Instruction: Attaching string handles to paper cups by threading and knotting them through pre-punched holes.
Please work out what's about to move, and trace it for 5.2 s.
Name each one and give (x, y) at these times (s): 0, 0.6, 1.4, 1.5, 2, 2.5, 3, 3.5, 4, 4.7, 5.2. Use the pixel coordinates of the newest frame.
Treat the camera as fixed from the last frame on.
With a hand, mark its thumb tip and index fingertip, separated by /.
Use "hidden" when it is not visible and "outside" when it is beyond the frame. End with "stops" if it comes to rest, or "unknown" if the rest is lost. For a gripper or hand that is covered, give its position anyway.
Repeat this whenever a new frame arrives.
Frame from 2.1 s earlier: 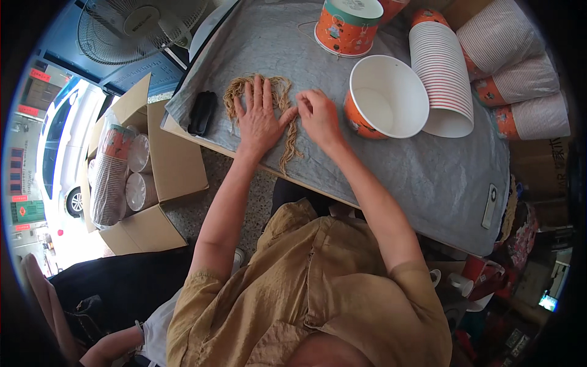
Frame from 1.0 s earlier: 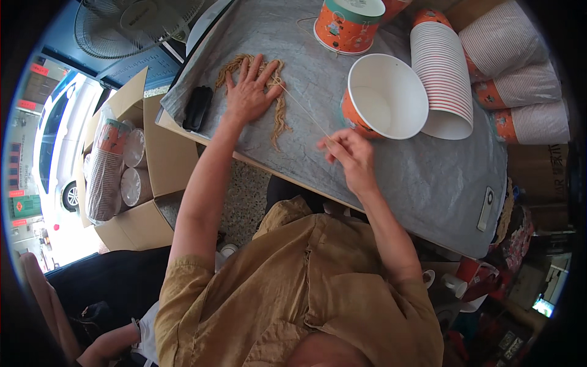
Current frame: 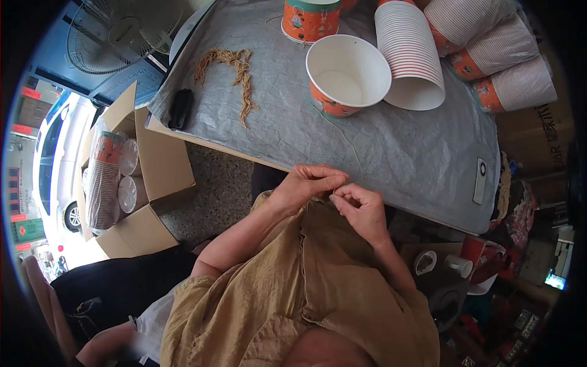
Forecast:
orange paper cup with white interior: (347, 75) (347, 75) (347, 75) (347, 75) (347, 75) (347, 75) (347, 75) (347, 75) (346, 99) (351, 104) (354, 102)
single piece of tan string: (353, 158) (353, 157) (317, 169) (318, 169) (326, 179) (329, 172) (335, 174) (368, 184) (375, 185) stops
left hand: (340, 180)/(346, 177) (337, 192)/(341, 194) (269, 102)/(281, 98) (272, 102)/(283, 98) (285, 115)/(294, 110) (315, 148)/(317, 140) (325, 151)/(329, 152) (329, 104)/(333, 92) (319, 147)/(331, 140) (315, 153)/(332, 143) (321, 152)/(338, 143)
right hand: (334, 197)/(335, 198) (332, 205)/(335, 201) (355, 226)/(357, 226) (356, 226)/(357, 227) (367, 233)/(372, 221) (333, 155)/(325, 145) (342, 165)/(341, 161) (368, 151)/(370, 154) (362, 138)/(364, 141) (354, 141)/(356, 143) (352, 142)/(351, 141)

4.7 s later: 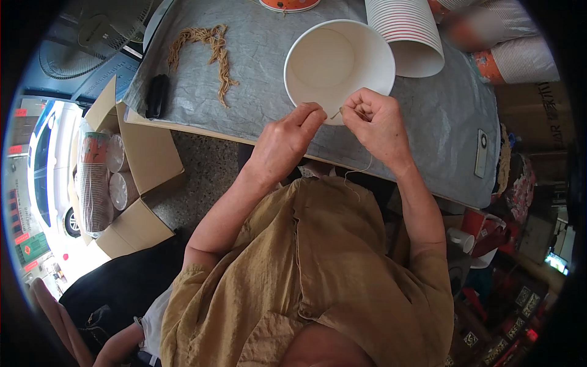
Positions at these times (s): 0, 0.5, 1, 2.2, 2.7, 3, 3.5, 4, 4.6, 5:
orange paper cup with white interior: (339, 72) (343, 69) (322, 53) (306, 42) stops
single piece of tan string: (369, 164) (369, 164) (370, 150) (351, 123) (357, 114) (358, 113) (353, 103) (348, 104) (336, 101) (335, 102)
left hand: (303, 128)/(321, 115) (309, 126)/(327, 115) (312, 104)/(327, 98) (342, 116)/(352, 112) (349, 103)/(344, 116) (350, 105)/(346, 118) (337, 103)/(342, 110) (328, 102)/(331, 105) (325, 109)/(326, 99) (322, 105)/(324, 94)
right hand: (346, 112)/(348, 114) (343, 113)/(342, 112) (362, 101)/(360, 87) (346, 134)/(345, 136) (361, 127)/(372, 110) (362, 118)/(366, 113) (364, 107)/(364, 106) (362, 102)/(361, 102) (346, 94)/(341, 94) (343, 96)/(338, 100)

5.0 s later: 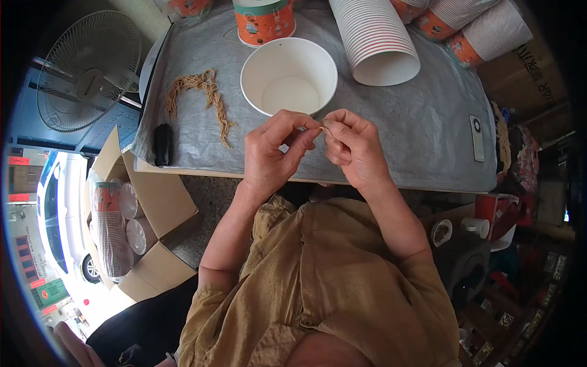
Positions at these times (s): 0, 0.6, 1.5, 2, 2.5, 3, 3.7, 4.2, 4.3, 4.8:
single piece of tan string: (324, 128) (324, 117) (319, 131) (319, 130) (311, 135) (314, 137) (313, 136) (313, 135) (314, 134) (319, 125)
left hand: (313, 133)/(313, 123) (313, 124)/(314, 120) (314, 135)/(314, 128) (310, 134)/(310, 129) (306, 136)/(306, 131) (307, 141)/(307, 135) (307, 140)/(303, 136) (308, 137)/(305, 136) (309, 137)/(306, 134) (315, 133)/(318, 132)
right hand: (330, 121)/(326, 126) (324, 137)/(329, 126) (326, 125)/(322, 128) (332, 119)/(323, 125) (319, 133)/(310, 128) (321, 137)/(310, 131) (317, 136)/(318, 136) (319, 131)/(315, 132) (319, 131)/(315, 132) (327, 121)/(320, 120)

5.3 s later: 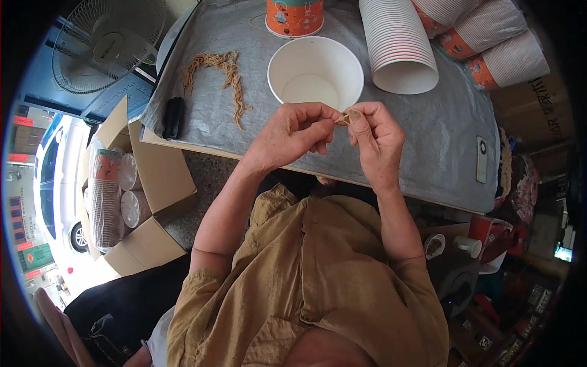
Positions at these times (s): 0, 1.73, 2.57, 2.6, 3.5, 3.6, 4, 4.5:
orange paper cup with white interior: (316, 74) (319, 91) (304, 80) (303, 79) (304, 72) stops
single piece of tan string: (347, 117) (390, 147) (394, 122) (393, 122) (371, 107) (372, 110) (387, 106) (328, 123)
left hand: (333, 123)/(342, 124) (332, 142)/(333, 134) (298, 125)/(290, 101) (291, 124)/(284, 104) (337, 176)/(342, 172) (345, 180)/(349, 173) (322, 158)/(323, 164) (324, 159)/(324, 163)
right hand: (353, 112)/(349, 116) (436, 167)/(433, 163) (443, 141)/(438, 135) (442, 141)/(437, 135) (386, 127)/(379, 122) (390, 128)/(382, 124) (404, 120)/(397, 113) (344, 151)/(340, 133)

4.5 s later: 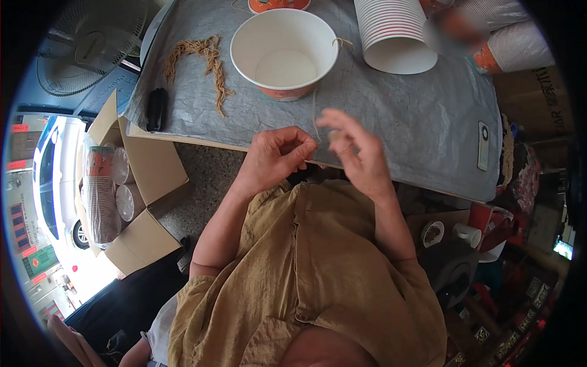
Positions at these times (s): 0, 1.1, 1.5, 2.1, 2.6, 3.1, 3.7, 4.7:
orange paper cup with white interior: (284, 54) (284, 54) (284, 54) (292, 47) (288, 64) (303, 92) (306, 96) (298, 71)
single piece of tan string: (316, 106) (336, 104) (333, 102) (453, 40) (328, 35) (350, 69) (358, 72) (336, 41)
left hand: (311, 145)/(312, 149) (299, 142)/(296, 137) (301, 137)/(296, 136) (282, 97)/(280, 81) (271, 116)/(275, 108) (276, 147)/(285, 139) (281, 147)/(288, 140) (289, 121)/(305, 115)
right hand: (333, 136)/(328, 116) (316, 143)/(314, 138) (316, 138)/(317, 136) (500, 71)/(499, 57) (323, 75)/(331, 83) (318, 127)/(327, 128) (321, 132)/(327, 132) (326, 102)/(319, 101)

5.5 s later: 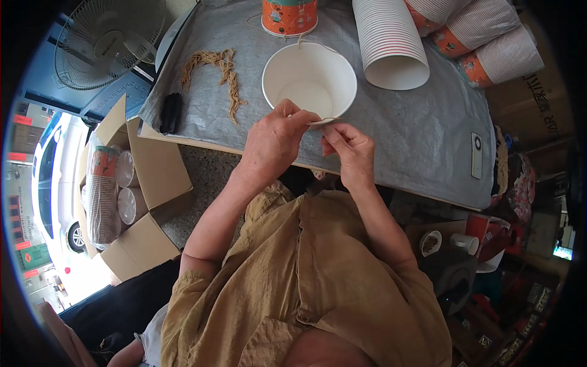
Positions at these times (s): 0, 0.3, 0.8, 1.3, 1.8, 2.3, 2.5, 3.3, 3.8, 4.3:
orange paper cup with white interior: (309, 83) (310, 79) (314, 75) (314, 75) (314, 75) (314, 75) (319, 78) (314, 70) (325, 71) (326, 74)
single piece of tan string: (328, 120) (330, 117) (335, 111) (318, 108) (335, 71) (343, 82) (344, 87) (335, 83) (351, 80) (349, 80)
left hand: (302, 126)/(312, 116) (326, 122)/(330, 109) (323, 111)/(321, 115) (317, 87)/(318, 89) (331, 101)/(337, 97) (331, 117)/(339, 103) (331, 122)/(331, 120) (336, 100)/(339, 107) (336, 105)/(338, 110) (330, 107)/(330, 115)
right hand: (327, 129)/(322, 131) (322, 129)/(321, 128) (318, 132)/(315, 132) (322, 145)/(327, 141) (331, 131)/(331, 127) (338, 126)/(339, 123) (338, 129)/(340, 124) (348, 121)/(347, 115) (352, 106)/(350, 109) (355, 96)/(349, 106)

